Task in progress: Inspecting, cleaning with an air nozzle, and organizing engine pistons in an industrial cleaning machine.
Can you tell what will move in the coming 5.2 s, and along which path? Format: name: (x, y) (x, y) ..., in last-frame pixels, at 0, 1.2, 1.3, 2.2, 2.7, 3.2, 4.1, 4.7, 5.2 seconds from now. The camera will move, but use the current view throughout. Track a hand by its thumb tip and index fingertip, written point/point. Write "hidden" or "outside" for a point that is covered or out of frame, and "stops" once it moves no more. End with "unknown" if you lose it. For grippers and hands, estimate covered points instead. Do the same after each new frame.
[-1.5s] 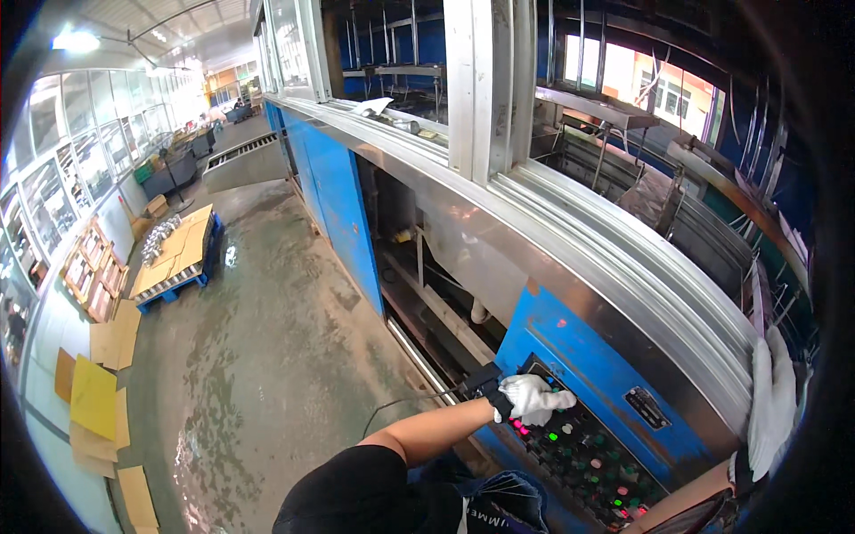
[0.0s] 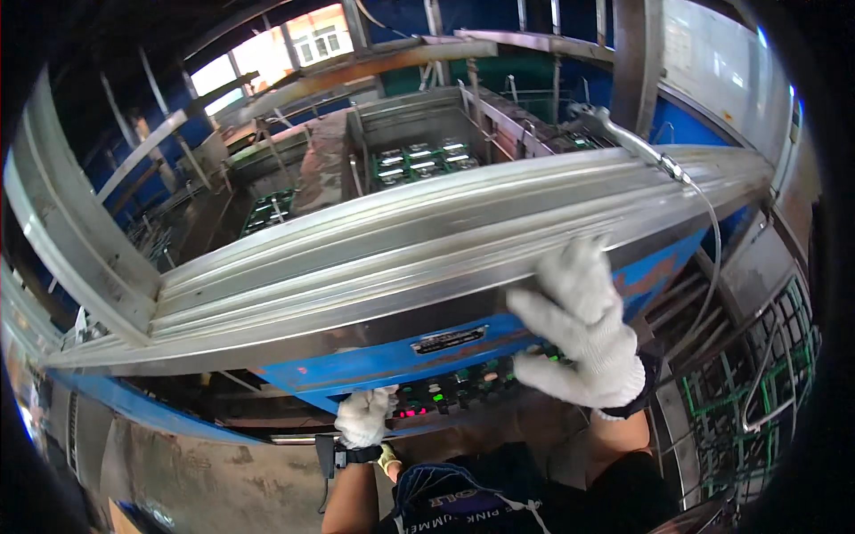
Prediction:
left hand: (379, 388)/(386, 386) (370, 382)/(378, 387) (370, 388)/(376, 394) (397, 379)/(402, 377) (403, 378)/(402, 374) (410, 380)/(400, 392) stops
right hand: (528, 360)/(529, 292) (544, 338)/(540, 352) (546, 341)/(544, 349) (566, 344)/(562, 339) (565, 334)/(577, 331) (565, 334)/(578, 335) (527, 309)/(538, 297) (522, 309)/(530, 297) (532, 316)/(540, 304)

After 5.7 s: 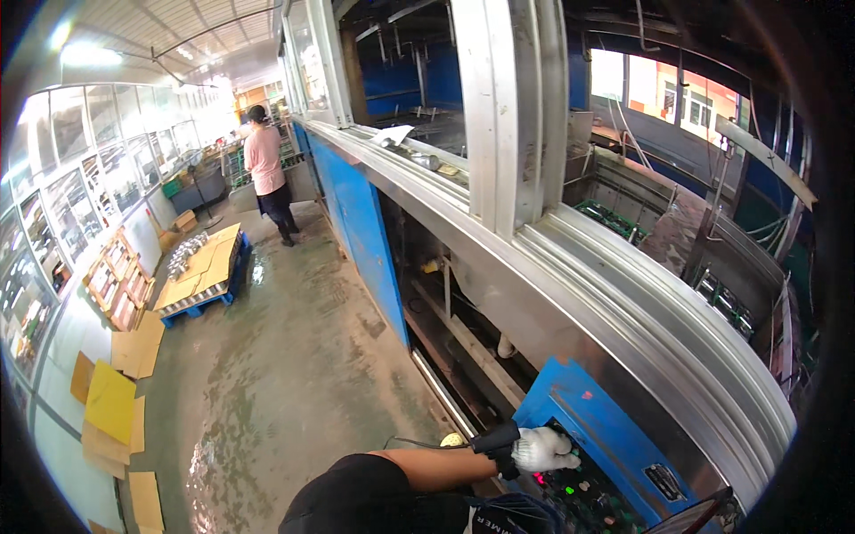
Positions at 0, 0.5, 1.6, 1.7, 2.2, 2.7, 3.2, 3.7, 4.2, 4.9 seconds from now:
left hand: (576, 465)/(551, 462) (556, 517)/(541, 506) outside outside outside outside (660, 510)/(655, 508) (670, 499)/(661, 507) (669, 486)/(662, 495) (672, 494)/(665, 503)

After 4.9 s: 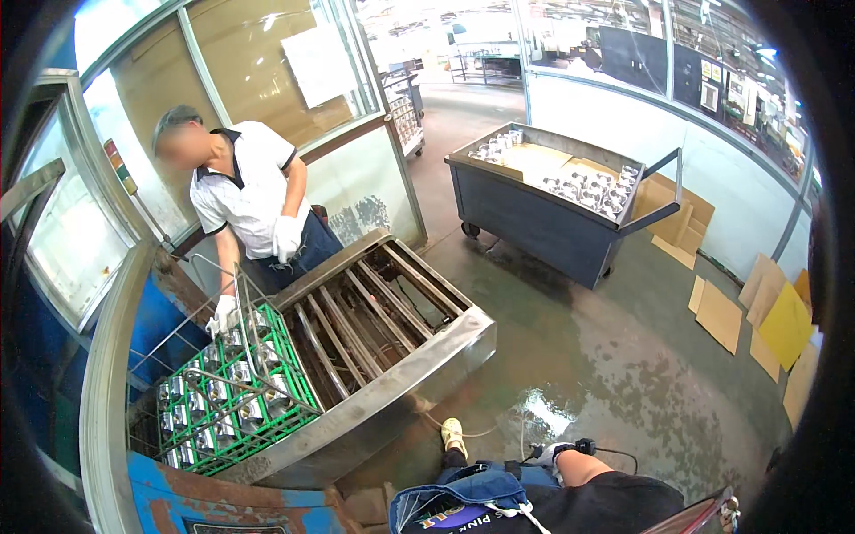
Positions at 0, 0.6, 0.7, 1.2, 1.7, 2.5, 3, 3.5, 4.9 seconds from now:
metal air nozzle gun with hose: (537, 453) (536, 451) (537, 453) (528, 446) (535, 462) (534, 450) (527, 455) (525, 457) (380, 377)
right hand: (530, 465)/(540, 460) (530, 466)/(544, 463) (526, 466)/(541, 462) (523, 445)/(538, 451) (526, 463)/(541, 464) (525, 458)/(535, 453) (519, 454)/(532, 460) (518, 456)/(533, 463) (378, 379)/(378, 362)

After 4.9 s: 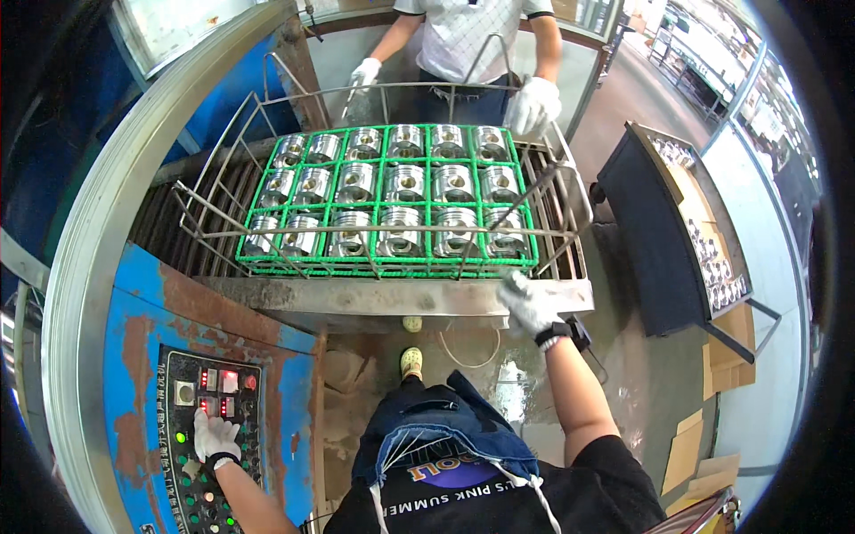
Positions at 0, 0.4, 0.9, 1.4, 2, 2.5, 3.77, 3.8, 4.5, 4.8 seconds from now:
metal air nozzle gun with hose: (512, 284) (508, 291) (329, 189) (289, 196) (363, 166) (416, 175) (487, 149) (484, 153) (383, 144) (342, 153)
left hand: (197, 409)/(205, 410) (200, 421)/(208, 421) (204, 428)/(211, 426) (206, 428)/(212, 425) (185, 420)/(193, 419) (171, 425)/(180, 425) (217, 199)/(211, 215) stops
right hand: (511, 286)/(517, 268) (504, 313)/(512, 305) (324, 204)/(342, 204) (290, 204)/(304, 208) (362, 182)/(377, 185) (418, 187)/(431, 189) (477, 146)/(500, 156) (475, 149)/(497, 157) (374, 142)/(390, 150) (334, 151)/(348, 160)

